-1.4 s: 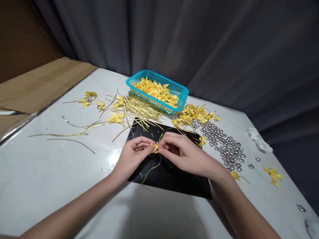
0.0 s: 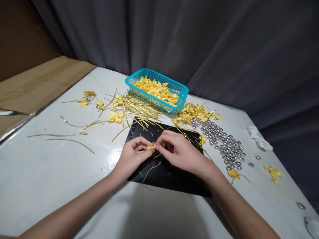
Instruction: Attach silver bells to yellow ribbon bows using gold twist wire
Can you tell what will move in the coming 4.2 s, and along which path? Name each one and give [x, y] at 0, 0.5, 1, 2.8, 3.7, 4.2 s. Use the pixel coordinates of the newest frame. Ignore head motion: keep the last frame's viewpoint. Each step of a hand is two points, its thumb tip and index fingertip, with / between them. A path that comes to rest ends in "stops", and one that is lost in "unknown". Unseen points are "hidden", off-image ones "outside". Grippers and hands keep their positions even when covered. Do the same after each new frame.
yellow ribbon bow with silver bell and gold wire: [151, 147] [151, 146] [153, 145] [148, 134] [154, 143] [140, 131]
left hand: [157, 150]/[152, 148] [157, 150]/[151, 148] [156, 147]/[150, 147] [145, 136]/[140, 137] [150, 144]/[142, 144] [137, 133]/[129, 132]
right hand: [157, 146]/[157, 149] [158, 146]/[158, 149] [157, 146]/[156, 150] [204, 125]/[204, 128] [191, 126]/[196, 129] [179, 156]/[182, 161]

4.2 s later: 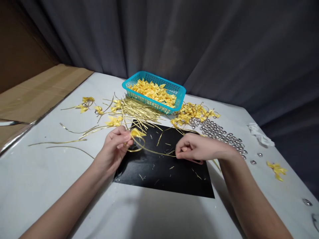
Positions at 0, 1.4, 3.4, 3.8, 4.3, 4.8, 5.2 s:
yellow ribbon bow with silver bell and gold wire: [137, 134] [154, 162] [123, 121] [123, 121] [122, 120] [133, 126] [138, 129]
left hand: [134, 137]/[126, 137] [151, 161]/[142, 158] [121, 125]/[116, 124] [120, 125]/[115, 123] [118, 123]/[115, 122] [130, 128]/[126, 129] [134, 132]/[130, 134]
right hand: [178, 157]/[182, 163] [182, 117]/[183, 121] [168, 173]/[175, 184] [175, 161]/[176, 168] unknown

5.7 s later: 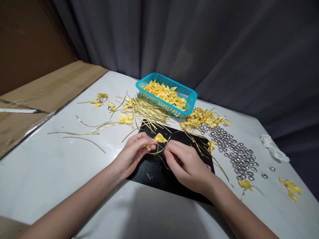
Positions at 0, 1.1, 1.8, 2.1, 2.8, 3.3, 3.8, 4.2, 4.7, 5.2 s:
yellow ribbon bow with silver bell and gold wire: [160, 139] [153, 134] [165, 148] [165, 149] [163, 144] [162, 144] [162, 144] [162, 144] [163, 147] [164, 149]
left hand: [156, 140]/[148, 142] [150, 136]/[145, 141] [163, 151]/[155, 151] [163, 151]/[156, 152] [159, 145]/[153, 148] [161, 147]/[155, 149] [162, 150]/[154, 149] [161, 152]/[154, 150] [164, 153]/[161, 149] [166, 152]/[162, 151]
right hand: [166, 152]/[172, 162] [247, 125]/[246, 145] [169, 135]/[166, 140] [168, 136]/[165, 141] [180, 145]/[169, 150] [164, 148]/[165, 150] [164, 147]/[165, 151] [165, 147]/[164, 151] [168, 147]/[168, 152] [168, 148]/[167, 153]

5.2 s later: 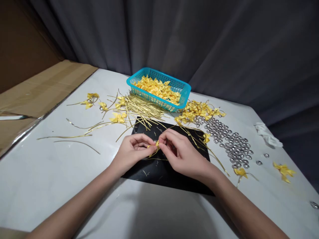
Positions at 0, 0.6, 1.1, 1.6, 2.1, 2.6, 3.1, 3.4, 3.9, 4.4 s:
yellow ribbon bow with silver bell and gold wire: [157, 145] [151, 135] [148, 130] [154, 138] stops
left hand: [159, 148]/[155, 147] [149, 136]/[147, 138] [144, 134]/[140, 134] [150, 141]/[136, 143] [150, 142]/[137, 143] [150, 142]/[136, 144] [150, 142]/[133, 144] [151, 144]/[134, 144] [151, 141]/[131, 145] [151, 140]/[131, 145]
right hand: [160, 144]/[160, 149] [224, 120]/[215, 104] [167, 142]/[163, 140] [163, 144]/[161, 151] [163, 146]/[162, 154] [161, 147]/[158, 153] [160, 146]/[155, 152] [159, 147]/[154, 152] [156, 146]/[153, 149] [155, 145]/[150, 148]

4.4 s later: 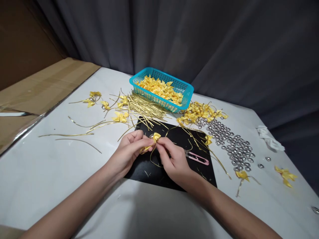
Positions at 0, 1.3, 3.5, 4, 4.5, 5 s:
yellow ribbon bow with silver bell and gold wire: [156, 137] [156, 143] [155, 138] [156, 140] [161, 144] [160, 142]
left hand: [155, 140]/[134, 145] [155, 148]/[139, 152] [153, 140]/[145, 141] [159, 146]/[155, 141] [159, 147]/[158, 145] [159, 146]/[158, 142]
right hand: [158, 146]/[153, 149] [162, 143]/[159, 146] [219, 131]/[216, 133] [236, 116]/[233, 116] [244, 125]/[239, 122] [166, 146]/[168, 152]

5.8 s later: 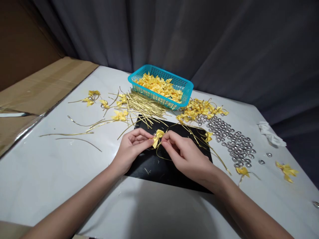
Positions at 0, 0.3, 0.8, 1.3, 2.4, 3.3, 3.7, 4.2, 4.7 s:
left hand: [155, 140]/[152, 139] [154, 139]/[150, 139] [154, 139]/[150, 139] [154, 139]/[150, 139] [154, 138]/[149, 140] [153, 135]/[143, 136] [154, 138]/[141, 139] [154, 138]/[135, 143] [152, 140]/[135, 145]
right hand: [163, 143]/[164, 148] [163, 142]/[163, 147] [162, 142]/[163, 147] [162, 142]/[163, 147] [160, 142]/[160, 146] [158, 143]/[158, 147] [158, 144]/[156, 146] stops

